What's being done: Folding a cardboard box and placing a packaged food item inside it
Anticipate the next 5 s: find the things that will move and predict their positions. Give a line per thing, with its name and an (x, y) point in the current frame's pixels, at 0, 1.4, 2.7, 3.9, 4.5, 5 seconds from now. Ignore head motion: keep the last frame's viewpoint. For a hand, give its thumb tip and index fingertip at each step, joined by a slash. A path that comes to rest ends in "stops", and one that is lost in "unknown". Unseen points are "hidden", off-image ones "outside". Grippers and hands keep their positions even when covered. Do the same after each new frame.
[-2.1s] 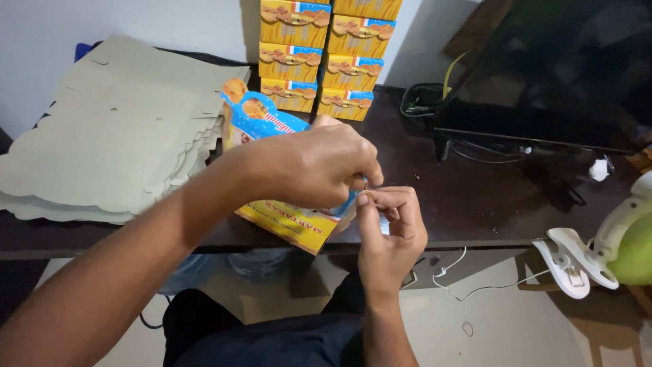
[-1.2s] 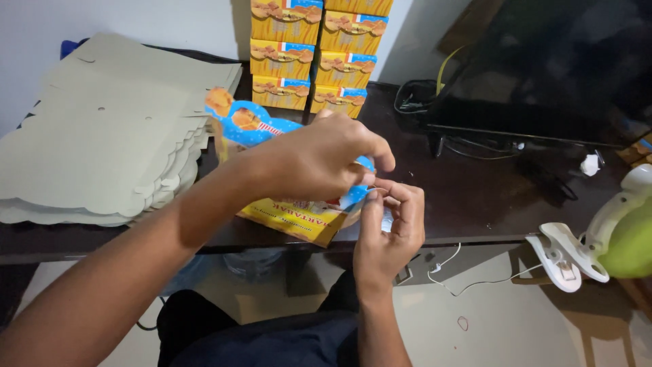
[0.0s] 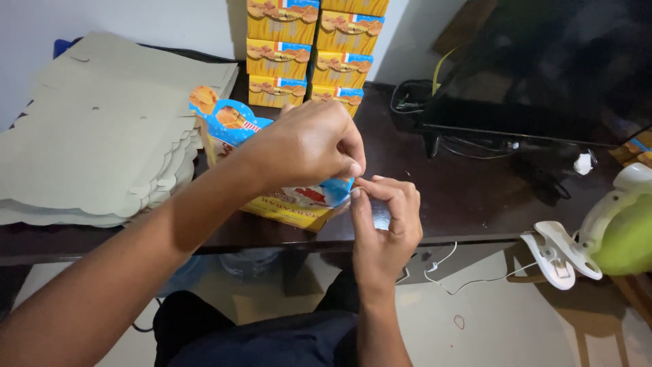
yellow and blue martabak box: (285, 183) (269, 174) (274, 160) (317, 171) (312, 171) (310, 167)
left hand: (359, 170)/(360, 176) (365, 146)/(364, 152) (253, 98)/(239, 75) (364, 210)/(372, 184) (338, 189)/(338, 158) (327, 184)/(338, 157)
right hand: (360, 187)/(362, 184) (332, 183)/(384, 161) (324, 169)/(349, 125) (366, 209)/(371, 200) (356, 193)/(356, 190) (346, 192)/(345, 187)

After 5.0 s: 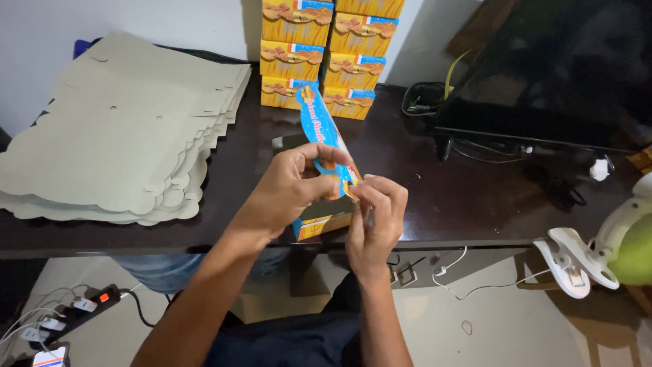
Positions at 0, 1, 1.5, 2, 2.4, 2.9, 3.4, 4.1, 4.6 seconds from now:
left hand: (337, 185)/(348, 159) (335, 186)/(347, 145) (356, 185)/(356, 153) (357, 189)/(352, 181) (354, 188)/(348, 190) (353, 191)/(348, 191) (354, 194)/(352, 186) (360, 195)/(347, 187) (365, 194)/(336, 186)
right hand: (356, 193)/(354, 189) (366, 187)/(367, 187) (362, 186)/(368, 185) (359, 188)/(368, 186) (359, 189)/(367, 191) (361, 188)/(370, 187) (359, 191)/(368, 189) (364, 199)/(366, 186) (359, 212)/(373, 182)

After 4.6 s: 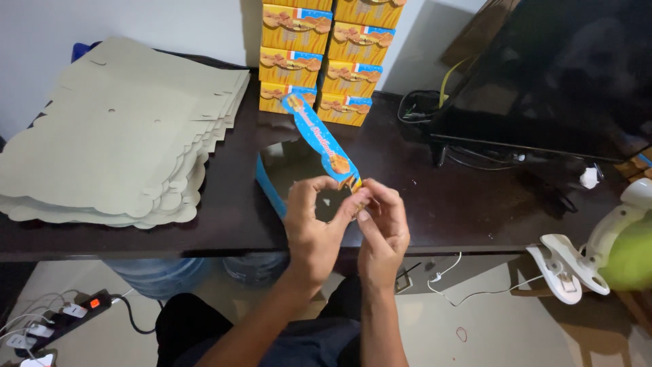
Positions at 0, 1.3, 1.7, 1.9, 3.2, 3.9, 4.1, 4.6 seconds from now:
yellow and blue martabak box: (311, 171) (330, 177) (323, 175) (328, 174) (313, 180) (312, 180) (313, 186) (312, 194)
left hand: (363, 196)/(336, 187) (333, 177)/(324, 170) (266, 155)/(252, 130) (282, 188)/(237, 160) (278, 151)/(280, 166) (279, 148)/(261, 147) (277, 155)/(266, 136) (273, 169)/(284, 143)
right hand: (358, 213)/(371, 184) (352, 235)/(363, 173) (388, 199)/(397, 175) (384, 201)/(391, 176) (352, 172)/(359, 157) (346, 175)/(355, 152) (351, 173)/(354, 153) (350, 179)/(355, 156)

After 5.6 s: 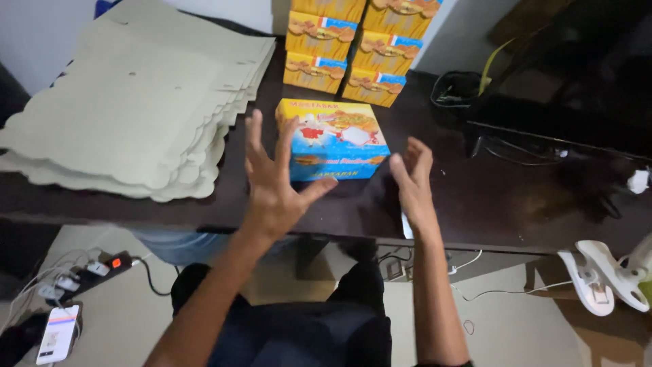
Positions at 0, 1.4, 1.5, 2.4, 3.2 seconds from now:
yellow and blue martabak box: (332, 139) (339, 115) (346, 117) (338, 119) (321, 126)
left hand: (336, 183)/(294, 119) (314, 138)/(290, 90) (323, 154)/(295, 92) (312, 167)/(325, 122) (20, 111)/(3, 131)
right hand: (393, 158)/(410, 141) (369, 170)/(391, 106) (394, 162)/(402, 101) (373, 140)/(360, 115) (348, 180)/(343, 126)

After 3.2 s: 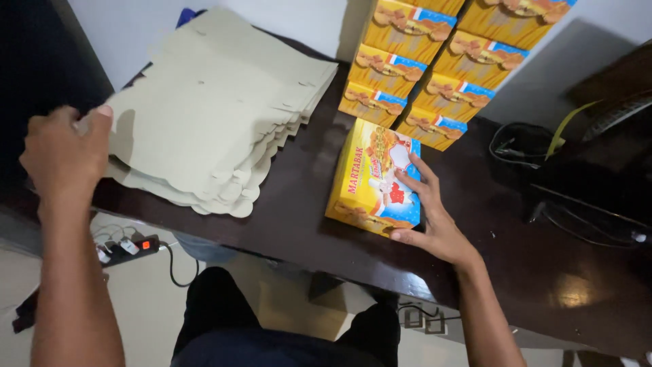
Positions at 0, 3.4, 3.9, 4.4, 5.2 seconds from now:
yellow and blue martabak box: (377, 178) (356, 69) stops
stack of flat cardboard box blanks: (209, 110) (256, 201) (230, 179) (259, 194) (251, 191)
left hand: (100, 111)/(82, 125) (418, 65)/outside unknown
right hand: (392, 235)/(398, 176) (307, 179)/(311, 152) (316, 175)/(316, 149) (314, 175)/(315, 149) (309, 177)/(314, 148)

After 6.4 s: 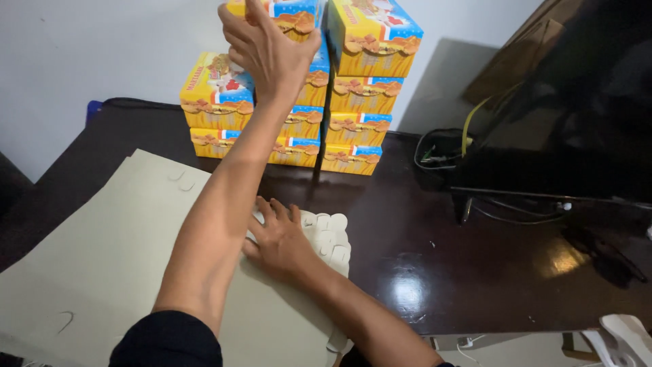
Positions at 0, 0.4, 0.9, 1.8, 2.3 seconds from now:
stack of flat cardboard box blanks: (158, 265) (177, 273) (189, 269) (178, 259) (164, 266)
yellow and blue martabak box: (280, 16) (179, 34) (214, 55) stops
left hand: (312, 27)/outside (207, 51)/(148, 20) (253, 67)/(193, 25) (405, 56)/(392, 1) (358, 222)/(355, 164)
right hand: (243, 235)/(241, 211) (237, 242)/(242, 215) (237, 240)/(241, 214) (227, 244)/(231, 209) (231, 244)/(232, 210)

